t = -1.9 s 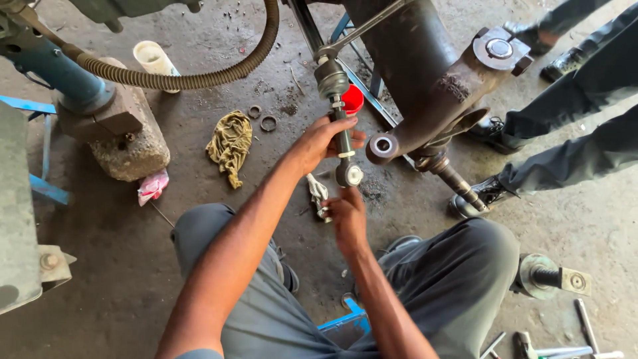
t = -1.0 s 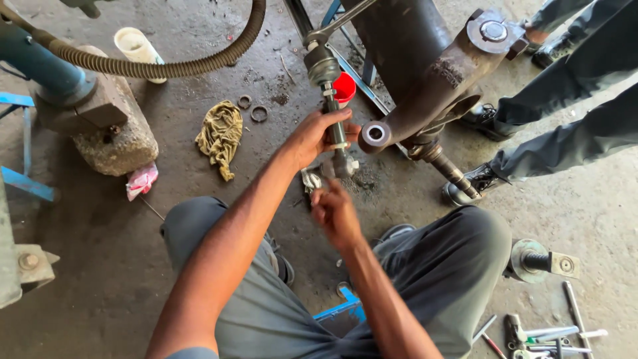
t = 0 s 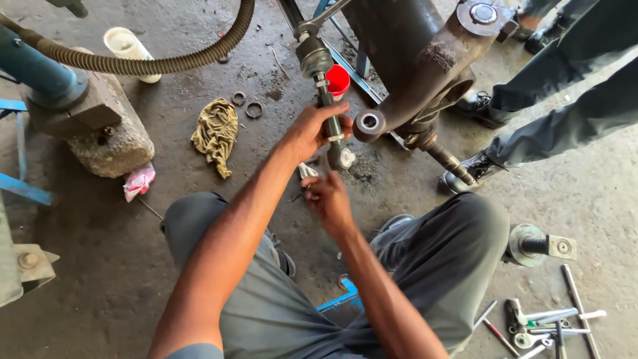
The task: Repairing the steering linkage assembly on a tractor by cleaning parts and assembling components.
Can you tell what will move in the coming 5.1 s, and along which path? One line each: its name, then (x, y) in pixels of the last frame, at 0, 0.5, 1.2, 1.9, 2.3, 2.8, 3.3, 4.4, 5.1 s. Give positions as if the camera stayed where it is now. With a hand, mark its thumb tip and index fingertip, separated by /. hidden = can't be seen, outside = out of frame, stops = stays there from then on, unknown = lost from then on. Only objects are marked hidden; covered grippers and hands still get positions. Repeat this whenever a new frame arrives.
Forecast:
tie rod end with green sleeve: (334, 135) (334, 136) (335, 134) (333, 132) (331, 134) (328, 162) (326, 179) (312, 199) (312, 199)
left hand: (344, 102)/(346, 108) (342, 103)/(344, 109) (345, 104)/(347, 110) (341, 99)/(341, 105) (342, 102)/(339, 107) (345, 125)/(341, 129) (326, 124)/(320, 121) (308, 39)/(325, 50) (299, 29)/(309, 36)
right hand: (317, 187)/(320, 160) (328, 173)/(331, 162) (331, 171)/(331, 166) (347, 164)/(343, 154) (334, 166)/(354, 148) (356, 163)/(361, 139) (319, 192)/(330, 188) (345, 49)/(323, 60) (345, 47)/(339, 44)

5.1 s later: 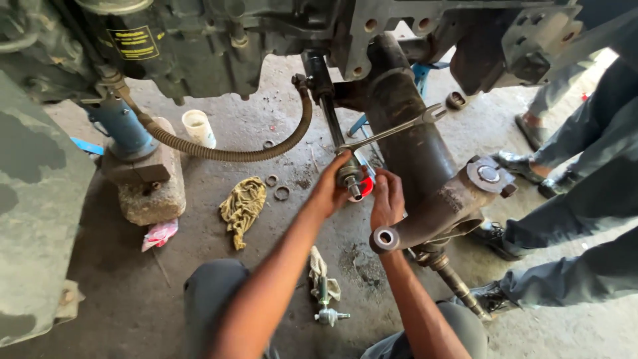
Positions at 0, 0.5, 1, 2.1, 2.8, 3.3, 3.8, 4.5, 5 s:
left hand: (347, 153)/(353, 159) (343, 143)/(349, 150) (339, 142)/(347, 151) (358, 156)/(361, 158) (342, 152)/(348, 160) (338, 146)/(350, 156) (345, 152)/(352, 160) (359, 156)/(353, 168) (351, 159)/(360, 163)
right hand: (382, 177)/(376, 172) (342, 188)/(366, 158) (339, 179)/(367, 162) (375, 169)/(370, 175) (349, 177)/(349, 178) (341, 174)/(354, 171) (339, 183)/(364, 170) (352, 199)/(367, 185) (339, 180)/(363, 164)

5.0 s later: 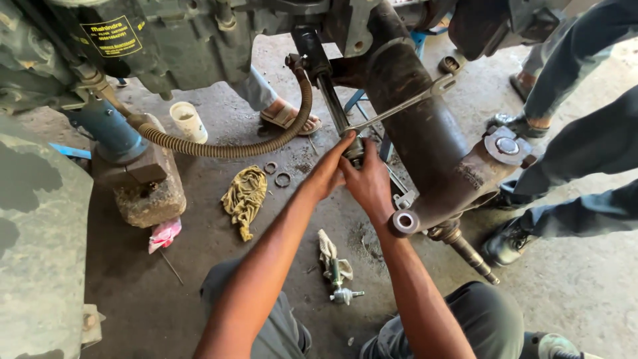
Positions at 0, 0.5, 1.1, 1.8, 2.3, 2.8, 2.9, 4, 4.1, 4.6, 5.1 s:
left hand: (350, 136)/(359, 140) (356, 129)/(351, 133) (352, 131)/(348, 141) (335, 128)/(337, 139) (332, 122)/(342, 139) (352, 132)/(359, 139) (350, 130)/(361, 136) (332, 116)/(334, 132) (327, 115)/(333, 121) (334, 122)/(341, 132) (329, 119)/(337, 125)
right hand: (340, 159)/(363, 140) (365, 169)/(375, 156) (344, 172)/(354, 130) (337, 157)/(350, 148) (349, 149)/(346, 149) (370, 144)/(350, 156) (374, 148)/(359, 152) (338, 161)/(360, 148) (339, 154)/(353, 150) (335, 156)/(356, 141) (336, 146)/(355, 137)

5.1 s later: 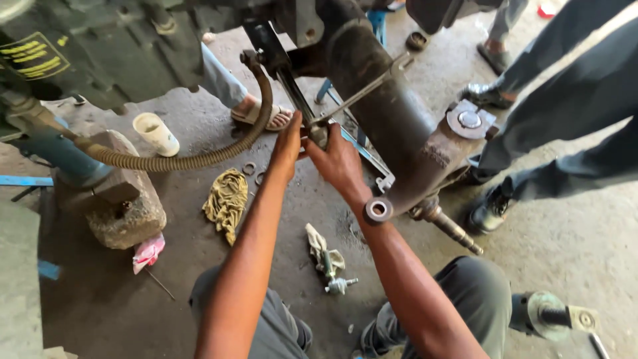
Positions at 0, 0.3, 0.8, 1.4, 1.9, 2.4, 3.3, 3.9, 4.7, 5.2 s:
inner ball joint with threaded stud: (318, 136) (319, 154) (334, 144) (333, 132) (338, 139) (346, 137) (323, 147) (327, 150) (333, 150) (324, 145)
left hand: (296, 113)/(307, 118) (311, 119)/(319, 121) (339, 116)/(335, 119) (340, 111)/(333, 110) (329, 114)/(329, 114) (338, 112)/(337, 110) (299, 116)/(306, 117) (303, 114)/(313, 127) (325, 124)/(331, 124) (305, 121)/(307, 124)
right hand: (306, 142)/(326, 129) (321, 129)/(313, 142) (357, 156)/(356, 151) (358, 164)/(369, 139) (352, 173)/(371, 137) (347, 169)/(370, 133) (326, 132)/(312, 138) (325, 128)/(310, 139) (358, 145)/(352, 152) (313, 159)/(338, 139)

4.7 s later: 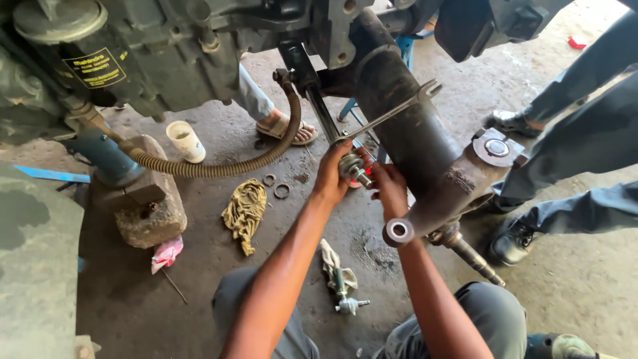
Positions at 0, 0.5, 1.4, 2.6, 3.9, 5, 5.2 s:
left hand: (346, 140)/(352, 141) (326, 136)/(327, 139) (327, 139)/(339, 149) (337, 147)/(349, 149) (342, 146)/(347, 148) (345, 149)/(351, 152) (355, 146)/(345, 151)
right hand: (377, 164)/(369, 170) (330, 174)/(358, 156) (346, 150)/(332, 160) (369, 148)/(355, 162) (374, 148)/(359, 153) (373, 149)/(358, 155) (369, 149)/(356, 152)

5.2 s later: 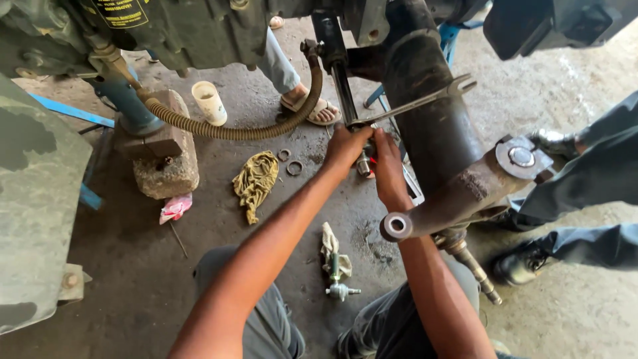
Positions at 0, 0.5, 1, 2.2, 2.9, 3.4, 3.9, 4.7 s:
inner ball joint with threaded stud: (364, 156) (352, 140) (360, 149) (355, 152) (351, 146) (356, 149) (354, 149) (351, 141)
left hand: (371, 127)/(361, 131) (338, 121)/(350, 130) (337, 112)/(350, 127) (343, 113)/(350, 126) (341, 111)/(350, 123) (343, 107)/(354, 119) (341, 105)/(354, 119) (340, 104)/(350, 113)
right hand: (384, 132)/(371, 133) (339, 150)/(363, 128) (362, 132)/(340, 134) (369, 129)/(340, 139) (344, 135)/(344, 145) (364, 127)/(343, 130) (361, 133)/(338, 140) (337, 140)/(352, 139)

